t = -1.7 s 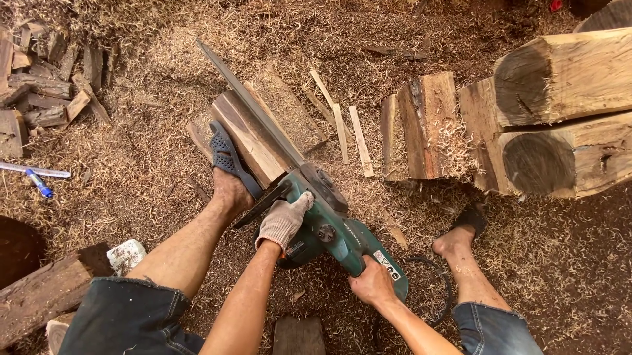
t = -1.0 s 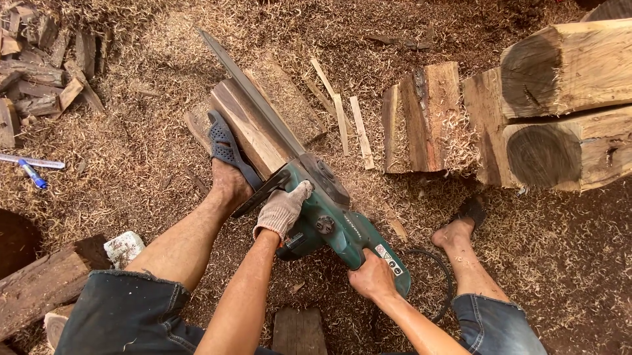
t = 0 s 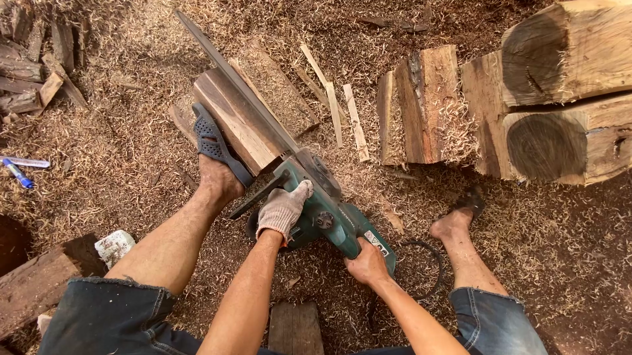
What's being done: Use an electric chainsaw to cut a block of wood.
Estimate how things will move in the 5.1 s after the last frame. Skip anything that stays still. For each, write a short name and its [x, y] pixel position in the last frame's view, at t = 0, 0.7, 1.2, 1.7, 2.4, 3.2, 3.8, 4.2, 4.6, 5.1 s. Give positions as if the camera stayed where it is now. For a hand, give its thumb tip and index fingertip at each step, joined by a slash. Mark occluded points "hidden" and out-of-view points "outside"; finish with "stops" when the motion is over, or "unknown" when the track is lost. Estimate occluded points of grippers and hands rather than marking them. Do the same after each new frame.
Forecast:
green electric chainsaw: [314, 192] [314, 192] [314, 190] [315, 191] [317, 189] [318, 189] [318, 191] [318, 190] [327, 188] [356, 200]
left hand: [309, 186]/[299, 208] [311, 187]/[292, 202] [308, 183]/[296, 203] [308, 183]/[300, 200] [307, 181]/[300, 200] [310, 180]/[297, 199] [308, 182]/[302, 200] [309, 180]/[302, 201] [324, 183]/[308, 204] [371, 209]/[343, 211]
right hand: [348, 260]/[354, 242] [348, 257]/[351, 242] [349, 258]/[355, 243] [349, 259]/[355, 245] [352, 260]/[356, 246] [352, 259]/[356, 248] [351, 258]/[356, 248] [352, 261]/[356, 250] [354, 258]/[359, 242] [359, 276]/[376, 269]

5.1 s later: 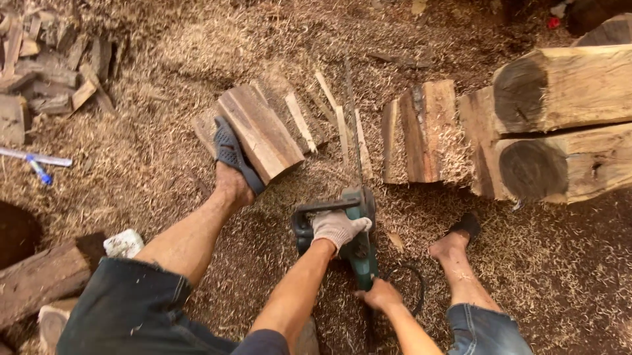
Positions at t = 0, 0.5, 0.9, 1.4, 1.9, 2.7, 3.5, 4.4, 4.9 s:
green electric chainsaw: [355, 217] [338, 223] [343, 211] [370, 214] [362, 208] [368, 200] [373, 209] [374, 201] [370, 195]
left hand: [370, 224]/[344, 225] [258, 213]/[232, 204] [260, 233]/[250, 236] [308, 232]/[300, 204] [255, 281]/[258, 278] [289, 290]/[299, 277] [299, 269]/[309, 244] [321, 254]/[331, 226] [180, 195]/[172, 191]
right hand: [356, 291]/[372, 286] [332, 253]/[338, 237] [324, 234]/[315, 213] [383, 237]/[375, 229] [368, 231]/[362, 221] [375, 231]/[368, 223] [381, 238]/[375, 230] [383, 238]/[382, 227] [371, 225]/[372, 213]

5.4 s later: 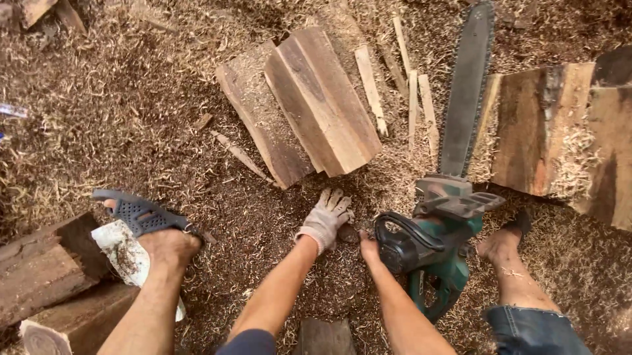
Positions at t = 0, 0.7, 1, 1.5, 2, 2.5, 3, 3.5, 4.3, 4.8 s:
faceted trimmed wood block: [322, 102] [322, 102] [322, 102] [322, 102] [322, 102] [322, 102] [354, 96] [377, 257] outside [522, 311]
left hand: [327, 234]/[353, 207] [219, 151]/[212, 155] [321, 258]/[341, 246] [223, 170]/[222, 177] [351, 293]/[367, 273] [144, 116]/[115, 85] [309, 161]/[318, 157] [329, 195]/[354, 191] [293, 266]/[343, 238] [578, 240]/[517, 218]
right hand: [359, 229]/[370, 239] [271, 200]/[279, 188] [365, 247]/[396, 259] [164, 188]/[191, 160] [301, 191]/[314, 186] [306, 172]/[329, 149] [349, 146]/[395, 84] [384, 319]/[426, 238] outside/[426, 345] outside/[474, 313]

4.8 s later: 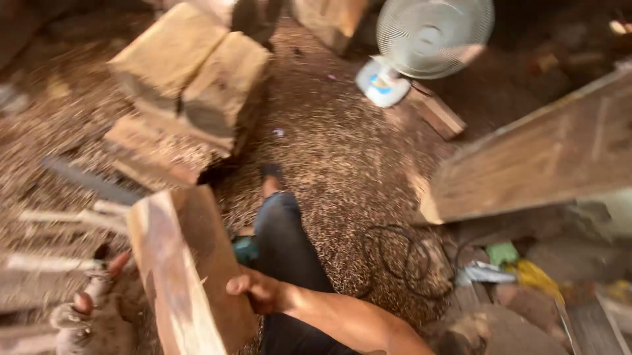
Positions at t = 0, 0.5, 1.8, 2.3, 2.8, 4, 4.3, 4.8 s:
faceted trimmed wood block: [190, 271] [373, 191] hidden hidden hidden hidden hidden hidden
rough wood block with bark streak: [163, 150] [163, 150] [163, 150] [163, 150] [163, 150] [173, 186] [162, 210] [47, 322]
pale wood strip with jagged end: [54, 263] [54, 263] [54, 263] [52, 273] [73, 254] hidden hidden hidden
right hand: [235, 285]/[217, 286] [381, 195]/[361, 199] [218, 242]/[213, 217] [201, 242]/[203, 215] [202, 242]/[203, 217] [241, 184]/[226, 194] [221, 178]/[232, 186] [87, 284]/[84, 259]

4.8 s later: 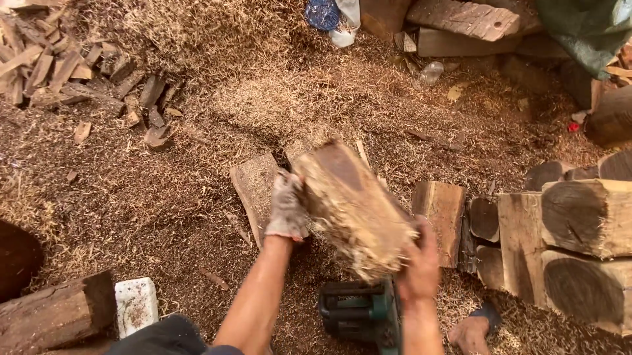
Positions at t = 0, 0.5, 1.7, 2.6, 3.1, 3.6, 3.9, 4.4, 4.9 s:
green electric chainsaw: [367, 308] [367, 308] [367, 308] [383, 285] [363, 287] [329, 273] [325, 270] [326, 268] [322, 264]
rough wood block with bark streak: [351, 209] [284, 187] [309, 203] stops
left hand: [296, 173]/[296, 171] [261, 165]/[247, 159] [198, 300]/[175, 274] [420, 335]/[400, 317] [387, 304]/[365, 319] [356, 289]/[333, 305] [352, 285]/[327, 299] [347, 277]/[321, 296] [344, 272]/[319, 289]
right hand: [405, 237]/[415, 217] [318, 217]/[329, 202] [454, 325]/[455, 301] [398, 352]/[412, 334] outside/[394, 352] outside/[377, 335] outside/[371, 333] [364, 354]/[369, 330] [360, 354]/[366, 336]

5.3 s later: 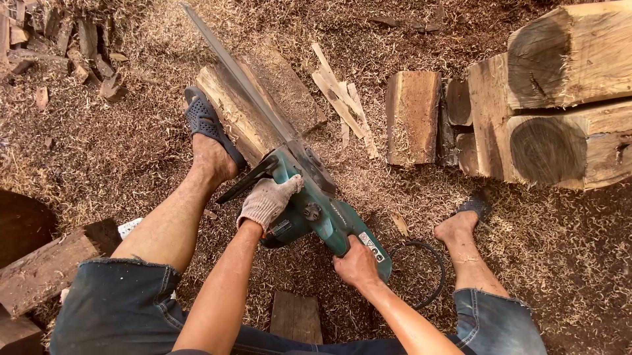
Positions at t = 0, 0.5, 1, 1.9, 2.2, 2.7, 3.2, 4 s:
left hand: [301, 180]/[281, 199] [297, 172]/[280, 201] [294, 167]/[283, 195] [303, 173]/[288, 196] [303, 174]/[289, 196] [299, 177]/[291, 195] [290, 183]/[296, 184] [288, 182]/[299, 172]

